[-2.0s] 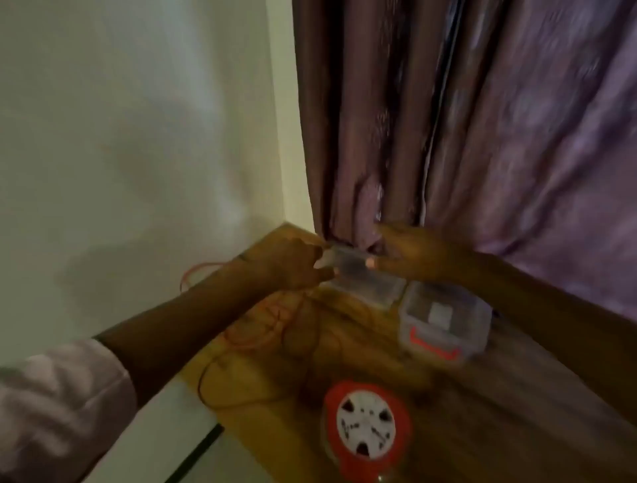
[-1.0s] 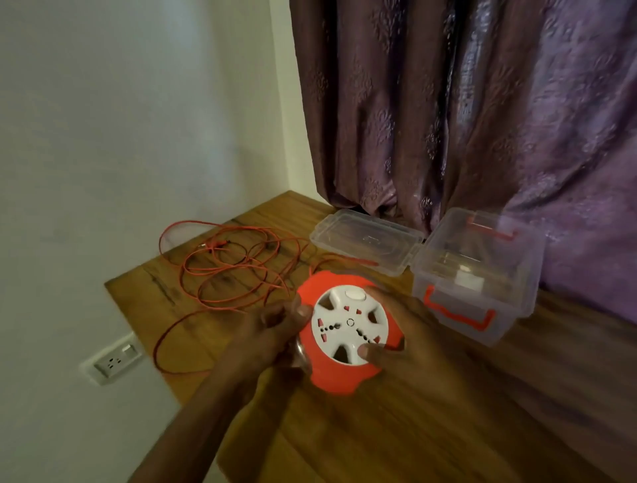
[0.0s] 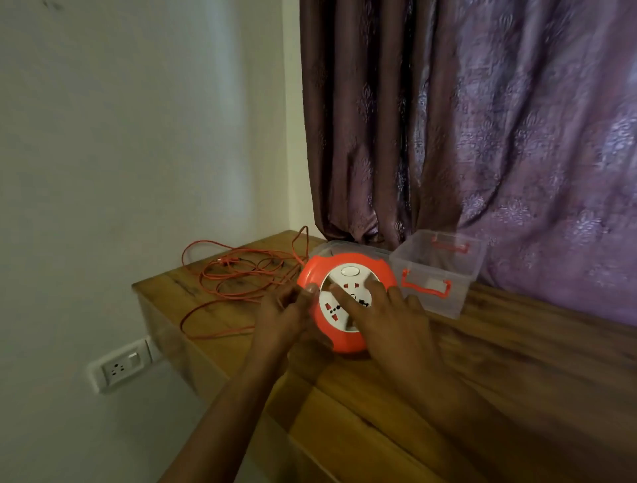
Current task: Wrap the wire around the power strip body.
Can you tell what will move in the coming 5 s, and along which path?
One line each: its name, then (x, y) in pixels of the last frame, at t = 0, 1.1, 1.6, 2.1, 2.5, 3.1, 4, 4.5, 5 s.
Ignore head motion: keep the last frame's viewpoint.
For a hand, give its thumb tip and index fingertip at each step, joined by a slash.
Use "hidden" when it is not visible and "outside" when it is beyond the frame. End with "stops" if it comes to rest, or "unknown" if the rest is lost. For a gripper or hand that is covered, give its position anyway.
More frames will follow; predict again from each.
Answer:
orange and white round power strip reel: (348, 299) (367, 258) (357, 266) (356, 268) (352, 268) (356, 272) (354, 273) (348, 270) (352, 273)
left hand: (314, 284)/(319, 289) (339, 254)/(340, 253) (331, 262)/(334, 256) (329, 261)/(331, 255) (325, 259)/(325, 255) (329, 263)/(333, 260) (327, 262)/(328, 259) (320, 261)/(321, 257) (327, 262)/(323, 254)
right hand: (358, 333)/(338, 284) (364, 292)/(353, 253) (352, 297)/(344, 258) (350, 281)/(363, 250) (346, 300)/(335, 268) (347, 280)/(362, 256) (345, 289)/(355, 256) (349, 315)/(337, 279) (345, 301)/(338, 270)

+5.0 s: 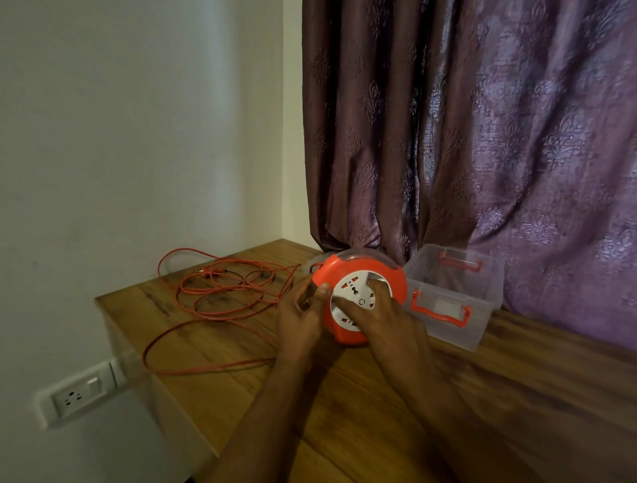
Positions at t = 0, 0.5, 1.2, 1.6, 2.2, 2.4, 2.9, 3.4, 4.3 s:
orange and white round power strip reel: (359, 299) (359, 295) (355, 288) (354, 291) (355, 292) (345, 289) (353, 296) stops
left hand: (326, 280)/(321, 270) (323, 279)/(321, 270) (315, 275)/(315, 268) (316, 275)/(313, 267) (317, 278)/(316, 271) (309, 276)/(309, 272) (317, 278)/(314, 272) stops
right hand: (346, 328)/(338, 290) (352, 318)/(349, 276) (354, 310)/(360, 270) (342, 331)/(332, 285) (345, 303)/(359, 264) (360, 333)/(350, 279) (341, 333)/(329, 296) (344, 307)/(359, 270) (349, 317)/(336, 280)

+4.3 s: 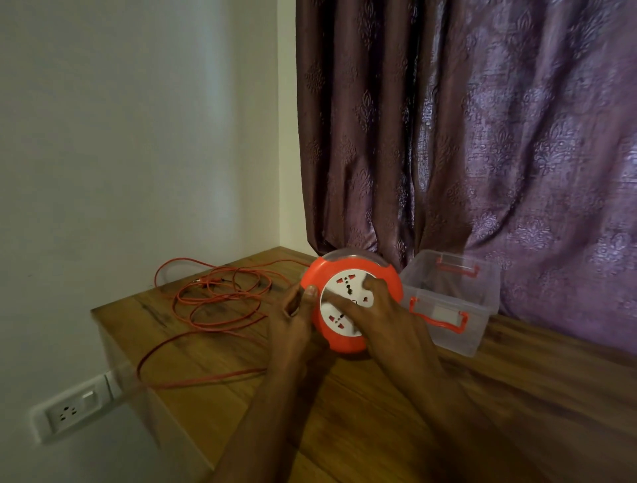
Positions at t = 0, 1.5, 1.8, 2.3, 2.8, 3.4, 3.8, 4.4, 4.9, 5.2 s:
orange and white round power strip reel: (351, 302) (356, 308) (351, 307) (351, 308) (356, 309) (350, 309) (352, 310) (355, 312) stops
left hand: (315, 285)/(316, 280) (318, 288)/(323, 282) (314, 287)/(315, 283) (315, 287)/(314, 284) (321, 287)/(325, 286) (314, 285)/(314, 284) (315, 286)/(316, 283) (321, 289)/(324, 291) (319, 288)/(321, 283) (321, 288)/(328, 283)
right hand: (346, 325)/(332, 288) (337, 318)/(352, 278) (351, 316)/(348, 283) (344, 335)/(329, 297) (339, 314)/(356, 280) (340, 338)/(323, 302) (335, 325)/(342, 282) (338, 311)/(359, 277) (373, 280)/(394, 252) (377, 274)/(378, 274)

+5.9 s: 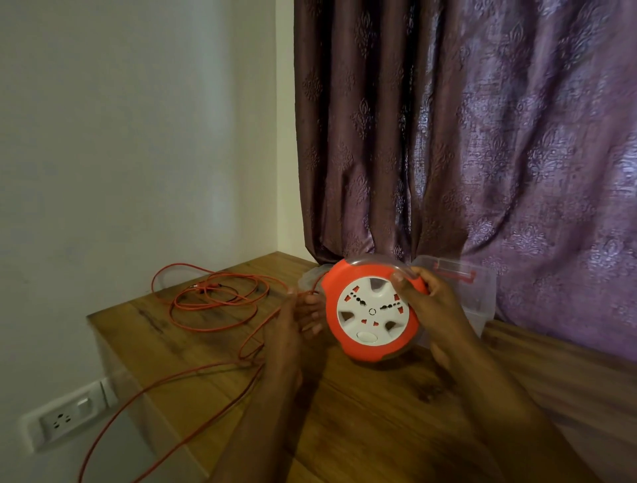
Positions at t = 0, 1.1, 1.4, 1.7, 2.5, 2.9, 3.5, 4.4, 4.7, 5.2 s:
orange and white round power strip reel: (372, 312) (439, 256) (444, 254) (449, 251) (429, 255) (405, 263) (389, 269) (371, 301) (356, 294) (355, 294)
long orange power cord: (224, 309) (239, 307) (241, 299) (239, 294) (241, 295) (219, 298) (217, 302) stops
left hand: (292, 287)/(317, 296) (267, 373)/(261, 381) (231, 307)/(231, 308) (225, 310)/(225, 318) (226, 270)/(233, 269) (240, 272)/(243, 278) (257, 257)/(286, 276) (332, 289)/(341, 286) (321, 289)/(329, 285) (322, 295)/(323, 288)
right hand: (393, 272)/(393, 270) (479, 231)/(477, 239) (487, 229)/(484, 234) (493, 229)/(489, 235) (471, 227)/(471, 237) (442, 232)/(442, 239) (424, 237)/(425, 243) (394, 264)/(401, 259) (358, 291)/(371, 257) (340, 301)/(360, 261)

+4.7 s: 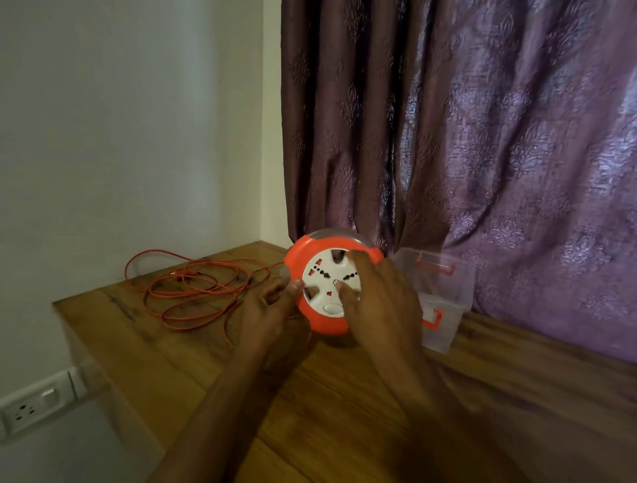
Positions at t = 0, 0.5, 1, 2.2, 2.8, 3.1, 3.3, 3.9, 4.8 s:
orange and white round power strip reel: (336, 283) (336, 283) (336, 280) (353, 232) (357, 234) (348, 230) (344, 226) (350, 229) (342, 229)
left hand: (301, 278)/(309, 274) (302, 284)/(303, 277) (302, 285)/(293, 268) (317, 227)/(322, 228) (322, 232)/(326, 228) (314, 228)/(317, 226) (309, 226)/(312, 225) (314, 226)/(319, 226) (307, 229)/(314, 226)
right hand: (339, 280)/(353, 246) (320, 290)/(342, 250) (322, 267)/(353, 265) (339, 241)/(353, 201) (351, 226)/(370, 216) (354, 232)/(365, 208) (349, 243)/(339, 205) (339, 244)/(340, 206) (336, 252)/(323, 221)

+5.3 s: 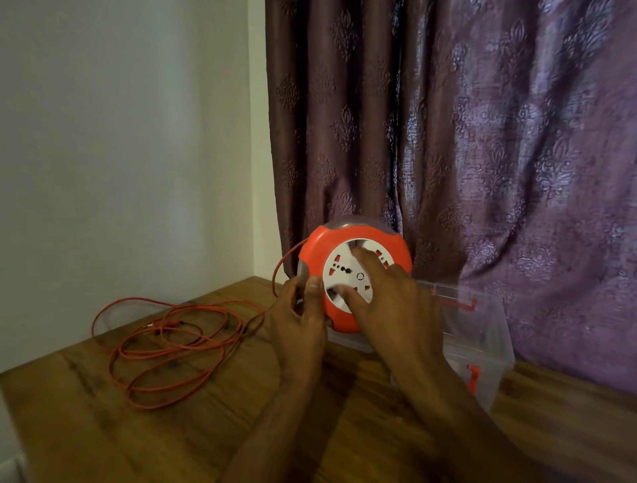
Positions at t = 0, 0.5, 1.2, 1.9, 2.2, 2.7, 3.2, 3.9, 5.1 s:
orange and white round power strip reel: (357, 275) (344, 273) (353, 276) (348, 276) (352, 279) (352, 279) (351, 278) (369, 282) (365, 274)
left hand: (314, 276)/(319, 272) (299, 275)/(307, 271) (309, 275)/(315, 270) (303, 277)/(308, 272) (309, 279)/(309, 270) (308, 277)/(307, 269) (308, 277)/(310, 271) (327, 282)/(325, 269) (327, 278)/(323, 266)
right hand: (338, 284)/(357, 240) (344, 290)/(328, 254) (337, 293)/(344, 245) (355, 285)/(343, 252) (347, 310)/(323, 274) (347, 314)/(324, 273) (344, 314)/(325, 270) (351, 280)/(377, 252) (357, 264)/(380, 261)

